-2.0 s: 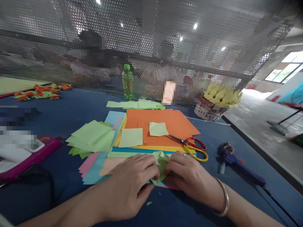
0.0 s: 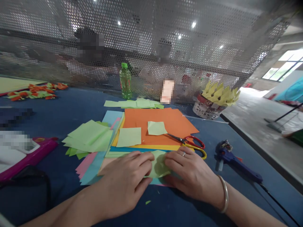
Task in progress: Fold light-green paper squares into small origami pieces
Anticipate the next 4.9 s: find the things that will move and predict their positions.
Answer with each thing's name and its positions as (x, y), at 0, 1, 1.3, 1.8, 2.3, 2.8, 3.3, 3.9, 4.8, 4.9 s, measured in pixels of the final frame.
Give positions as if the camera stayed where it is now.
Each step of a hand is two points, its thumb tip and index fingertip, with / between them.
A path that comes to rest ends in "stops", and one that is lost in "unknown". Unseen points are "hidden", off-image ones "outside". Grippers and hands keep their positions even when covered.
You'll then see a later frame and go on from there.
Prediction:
light-green folded paper: (159, 165) (158, 161) stops
left hand: (149, 176)/(149, 178) (146, 165)/(148, 166) (149, 160)/(147, 163) (147, 158)/(151, 149) (145, 160)/(152, 151) (145, 160)/(151, 152) (144, 163)/(152, 147) (144, 161)/(153, 148) (158, 180)/(158, 181) (158, 180)/(158, 180)
right hand: (165, 176)/(164, 166) (168, 171)/(169, 171) (166, 157)/(170, 161) (165, 155)/(169, 158) (165, 156)/(168, 158) (165, 157)/(168, 158) (170, 155)/(167, 156) (169, 156)/(167, 155) (171, 156)/(167, 148) (168, 158)/(166, 148)

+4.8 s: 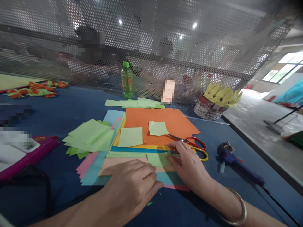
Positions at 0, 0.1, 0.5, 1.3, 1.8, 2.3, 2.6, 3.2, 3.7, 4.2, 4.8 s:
left hand: (160, 181)/(160, 182) (160, 181)/(160, 181) (159, 179)/(158, 183) (160, 179)/(159, 181) (158, 174)/(159, 151) (158, 177)/(160, 168) (157, 174)/(154, 157) (154, 168)/(157, 160) (152, 169)/(156, 164) (159, 177)/(166, 176) (162, 182)/(165, 179)
right hand: (172, 156)/(169, 149) (170, 159)/(168, 149) (172, 160)/(168, 151) (172, 159)/(166, 153) (176, 156)/(175, 163) (173, 167)/(166, 166) (166, 167)/(161, 169) (168, 168)/(162, 170) (160, 174)/(164, 171) (164, 168)/(169, 172) (186, 171)/(167, 162)

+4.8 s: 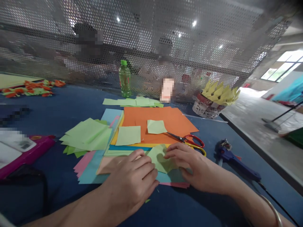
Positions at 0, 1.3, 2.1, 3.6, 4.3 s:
light-green folded paper: (161, 159) (160, 159) (162, 159) (168, 163) (164, 156)
left hand: (160, 179)/(162, 177) (161, 185)/(164, 182) (163, 188)/(166, 181) (168, 196)/(171, 181) (162, 186)/(166, 174)
right hand: (184, 168)/(165, 160) (169, 166)/(163, 159) (173, 155)/(168, 144) (178, 167)/(171, 171) (171, 162)/(166, 165)

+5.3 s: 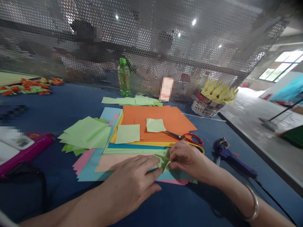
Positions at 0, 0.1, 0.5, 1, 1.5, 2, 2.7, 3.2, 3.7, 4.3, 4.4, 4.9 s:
light-green folded paper: (164, 161) (163, 161) (163, 161) (166, 162) (165, 166) (164, 167) (166, 169) (164, 167) (163, 164) (162, 169) (160, 170) (157, 164)
left hand: (161, 185)/(164, 174) (161, 185)/(164, 174) (160, 187)/(168, 174) (162, 186)/(163, 176) (162, 186)/(161, 177) (161, 189)/(164, 179) (159, 182)/(162, 179) (159, 182)/(162, 177) (157, 178)/(162, 173) (157, 170)/(162, 152) (157, 168)/(164, 156) (158, 164)/(161, 161)
right hand: (168, 166)/(172, 166) (167, 164)/(172, 164) (167, 164)/(171, 163) (182, 156)/(173, 159) (172, 169)/(173, 173) (175, 165)/(171, 165) (170, 185)/(161, 171) (171, 179)/(169, 175) (174, 171)/(171, 175) (174, 167)/(169, 171) (172, 165)/(167, 168) (163, 167)/(167, 168)

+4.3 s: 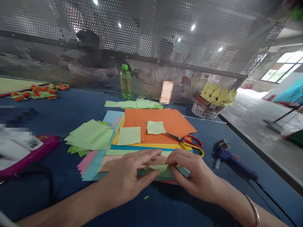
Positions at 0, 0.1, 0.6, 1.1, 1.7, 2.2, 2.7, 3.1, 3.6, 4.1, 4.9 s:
light-green folded paper: (161, 169) (160, 170) (157, 165) (158, 162) (159, 165) (160, 165) (160, 167) (159, 167) (165, 175) (163, 180) (159, 165)
left hand: (156, 171)/(162, 153) (157, 169)/(163, 157) (158, 165)/(161, 162) (153, 159)/(157, 153) (153, 159)/(163, 159) (152, 161)/(158, 161) (151, 162)/(152, 165) (148, 162)/(152, 168) (158, 175)/(162, 174) (148, 169)/(160, 162) (154, 170)/(151, 173)
right hand: (173, 168)/(168, 171) (171, 166)/(167, 169) (162, 167)/(166, 169) (166, 165)/(165, 166) (167, 165)/(163, 158) (169, 163)/(160, 159) (170, 164)/(157, 159) (172, 163)/(163, 168) (170, 159)/(163, 164) (165, 165)/(162, 165) (171, 165)/(168, 170)

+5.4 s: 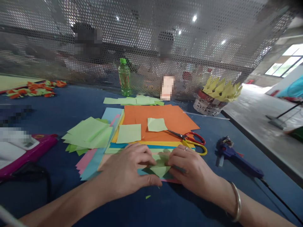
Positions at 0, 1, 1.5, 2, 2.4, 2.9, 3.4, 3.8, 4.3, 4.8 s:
light-green folded paper: (160, 166) (158, 159) (158, 159) (158, 159) (157, 159) (160, 159) (161, 160) (158, 159) stops
left hand: (160, 180)/(155, 169) (153, 159)/(145, 164) (151, 158)/(145, 164) (151, 158)/(145, 164) (151, 157)/(153, 158) (161, 178)/(159, 166) (161, 178)/(157, 169) (157, 170)/(154, 170) (157, 171)/(150, 174) (150, 154)/(153, 156)
right hand: (170, 165)/(172, 172) (164, 158)/(172, 163) (166, 155)/(171, 161) (165, 156)/(169, 159) (164, 155)/(170, 160) (166, 155)/(168, 152) (168, 153)/(168, 153) (168, 153)/(167, 153) (168, 153)/(167, 154) (166, 158)/(166, 156)

